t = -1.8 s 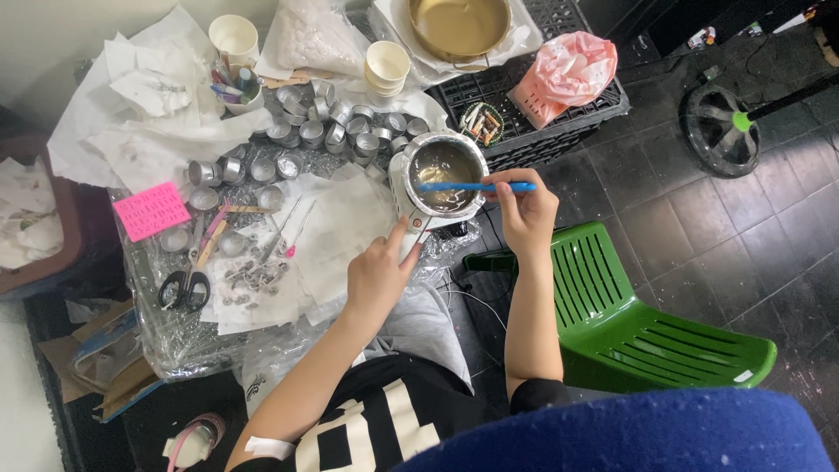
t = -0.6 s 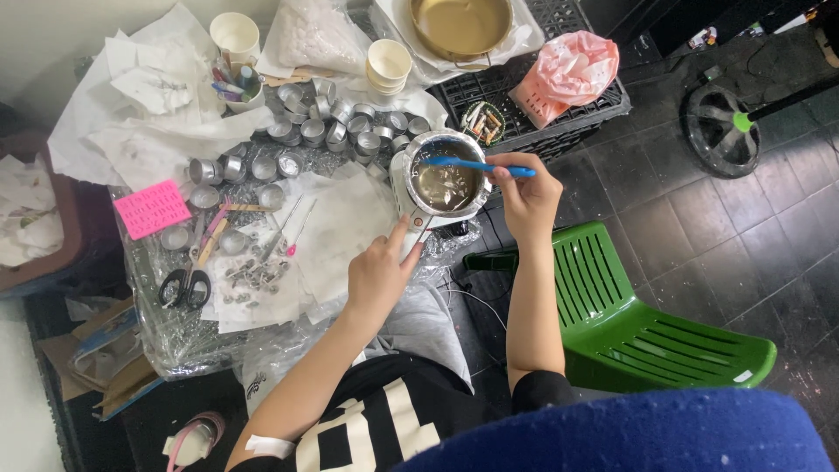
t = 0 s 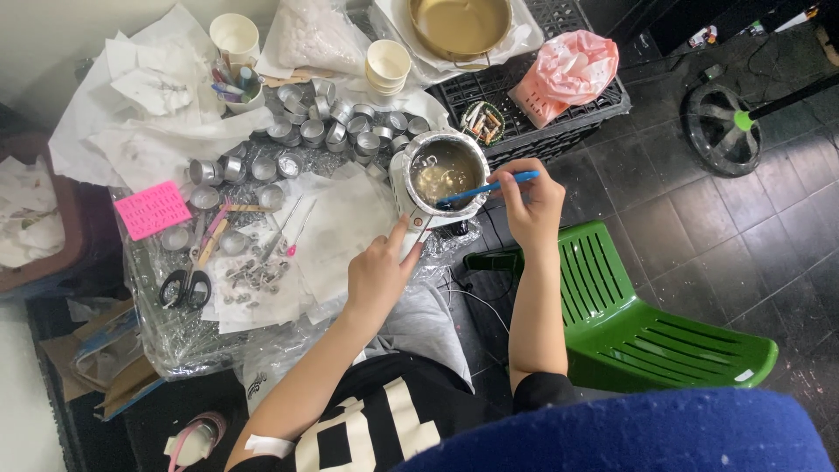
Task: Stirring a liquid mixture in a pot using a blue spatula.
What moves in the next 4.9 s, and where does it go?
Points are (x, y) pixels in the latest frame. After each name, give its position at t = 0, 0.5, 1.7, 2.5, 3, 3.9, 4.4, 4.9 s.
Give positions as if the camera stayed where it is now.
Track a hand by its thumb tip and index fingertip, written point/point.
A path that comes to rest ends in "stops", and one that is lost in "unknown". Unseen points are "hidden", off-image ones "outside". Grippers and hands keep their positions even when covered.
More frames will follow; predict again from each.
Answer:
blue spatula: (485, 189) (479, 160) (479, 175) (492, 182) (488, 190) (475, 183) stops
right hand: (503, 169)/(502, 172) (504, 158)/(502, 155) (494, 171)/(492, 168) (513, 171)/(507, 173) (511, 174)/(500, 181) stops

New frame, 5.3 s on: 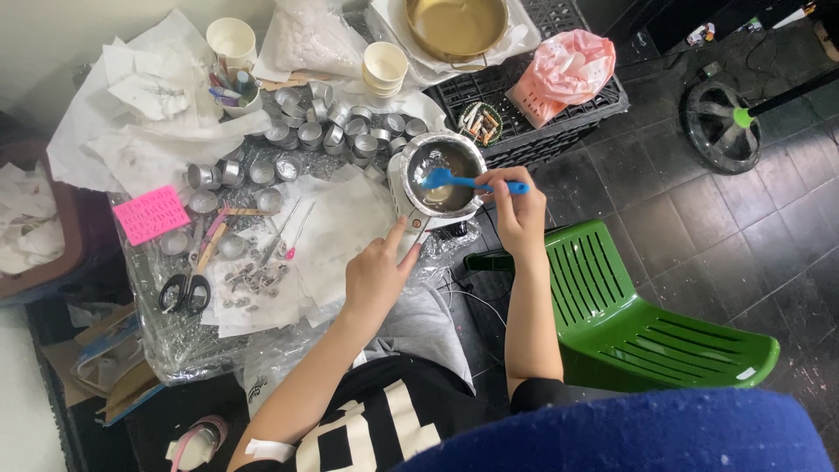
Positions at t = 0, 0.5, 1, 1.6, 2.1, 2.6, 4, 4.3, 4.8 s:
blue spatula: (475, 184) (505, 182) (490, 187) (472, 160) (485, 191) (472, 167) (470, 170) (471, 170) (488, 191)
right hand: (499, 178)/(491, 182) (540, 180)/(536, 179) (508, 165)/(513, 165) (489, 154)/(492, 149) (505, 170)/(503, 174) (483, 163)/(485, 162) (485, 169)/(487, 166) (485, 171)/(486, 169) (509, 172)/(502, 178)

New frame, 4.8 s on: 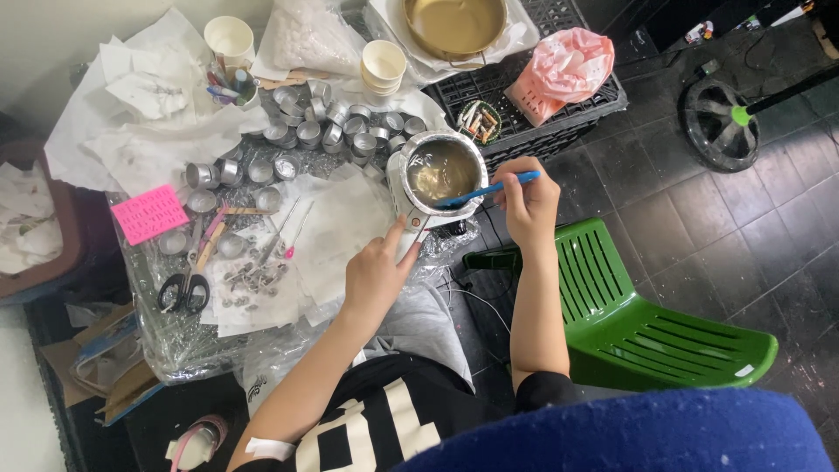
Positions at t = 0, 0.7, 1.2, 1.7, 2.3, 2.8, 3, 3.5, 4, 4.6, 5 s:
blue spatula: (488, 189) (474, 165) (473, 177) (487, 193) (475, 170) (514, 173) (521, 175) (527, 179) (512, 186) (472, 188) (494, 170)
right hand: (509, 170)/(501, 176) (493, 165)/(490, 162) (488, 173)/(487, 174) (509, 174)/(501, 181) (495, 170)/(491, 166) (550, 183)/(551, 173) (562, 189)/(560, 175) (577, 190)/(572, 179) (545, 181)/(543, 176) (490, 186)/(491, 184) (514, 169)/(518, 163)

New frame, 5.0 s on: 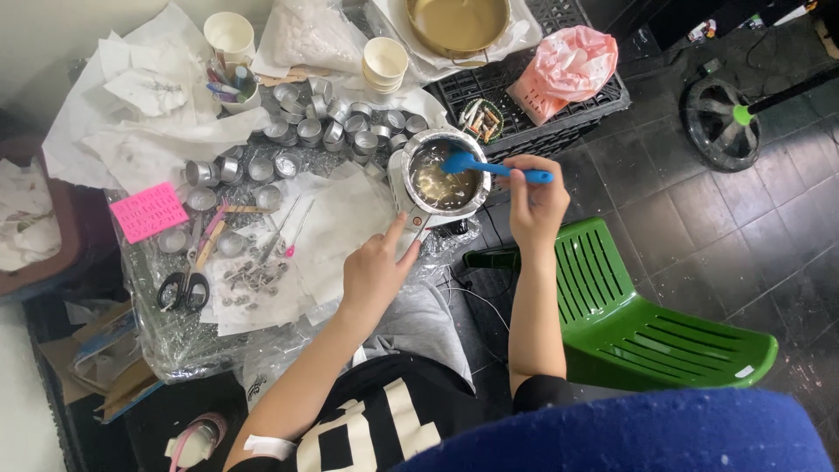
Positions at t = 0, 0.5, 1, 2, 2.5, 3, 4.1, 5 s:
blue spatula: (496, 169) (501, 205) (491, 206) (404, 242) (393, 241) (413, 226) (401, 242) (379, 203)
small steel melting pot with handle: (444, 173) (446, 176) (447, 176) (357, 219) (349, 224) (358, 222) (349, 232) (338, 196)
left hand: (418, 245)/(402, 214) (419, 244)/(395, 210) (427, 233)/(408, 235) (347, 282)/(328, 291) (347, 281)/(336, 286) (311, 242)/(302, 237) (352, 294)/(330, 282) (344, 258)/(330, 260)
right hand: (516, 168)/(520, 162) (522, 204)/(527, 197) (515, 211)/(517, 207) (427, 248)/(428, 245) (418, 250)/(417, 247) (438, 220)/(440, 212) (425, 239)/(426, 236) (406, 204)/(407, 199)

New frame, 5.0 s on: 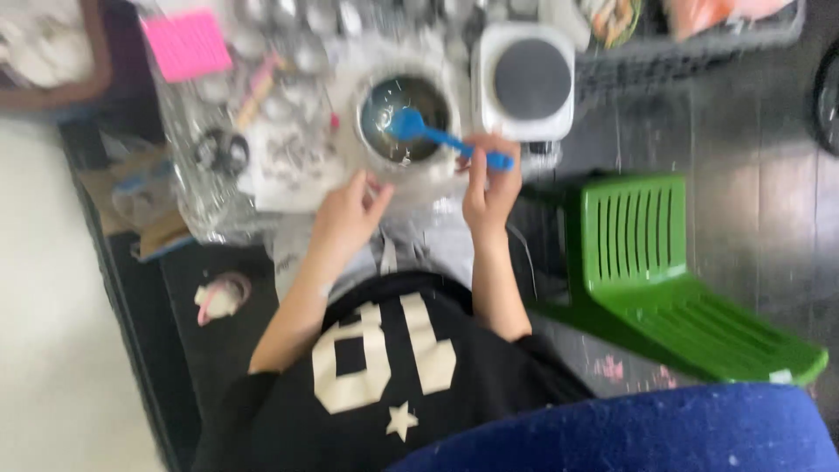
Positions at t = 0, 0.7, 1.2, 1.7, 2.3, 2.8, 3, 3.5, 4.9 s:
blue spatula: (450, 140) (473, 191) (483, 152) (451, 140) (466, 138) (469, 128) (475, 130) (466, 159) (459, 192)
small steel melting pot with handle: (404, 119) (408, 167) stops
left hand: (391, 190)/(375, 188) (388, 231)/(373, 233) (388, 234)/(368, 237) (388, 233)/(367, 237) (390, 230)/(364, 236) (388, 231)/(362, 240) (388, 229)/(362, 239) stops
right hand: (479, 150)/(482, 145) (501, 212)/(508, 205) (510, 146)/(510, 137) (454, 140)/(471, 117) (474, 129)/(491, 116) (483, 124)/(499, 110) (493, 125)/(509, 114) (476, 157)/(494, 141) (470, 181)/(482, 181)

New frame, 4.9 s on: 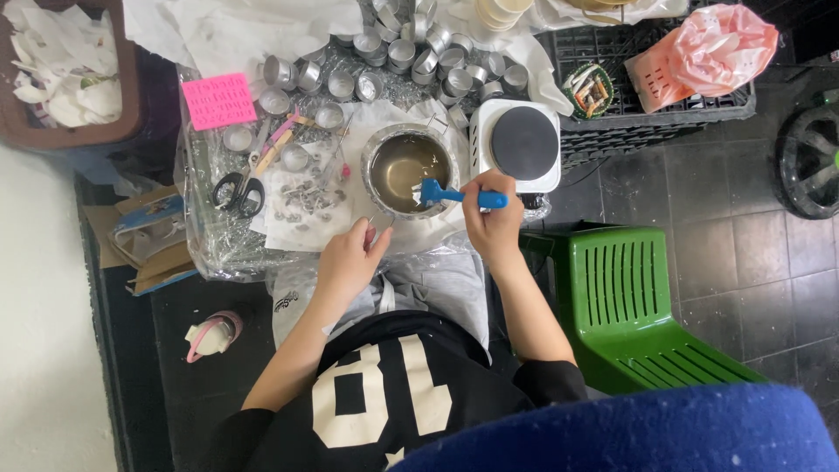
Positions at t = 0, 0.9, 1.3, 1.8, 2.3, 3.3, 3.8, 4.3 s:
blue spatula: (460, 195) (406, 183) (436, 186) (430, 204) (449, 197) (469, 192) (469, 160) (454, 134)
right hand: (470, 183)/(482, 183) (402, 160)/(413, 172) (441, 185)/(453, 186) (443, 222)/(453, 222) (469, 213)/(471, 206) (495, 207)/(494, 206) (488, 163)/(497, 144) (469, 125)/(473, 113)

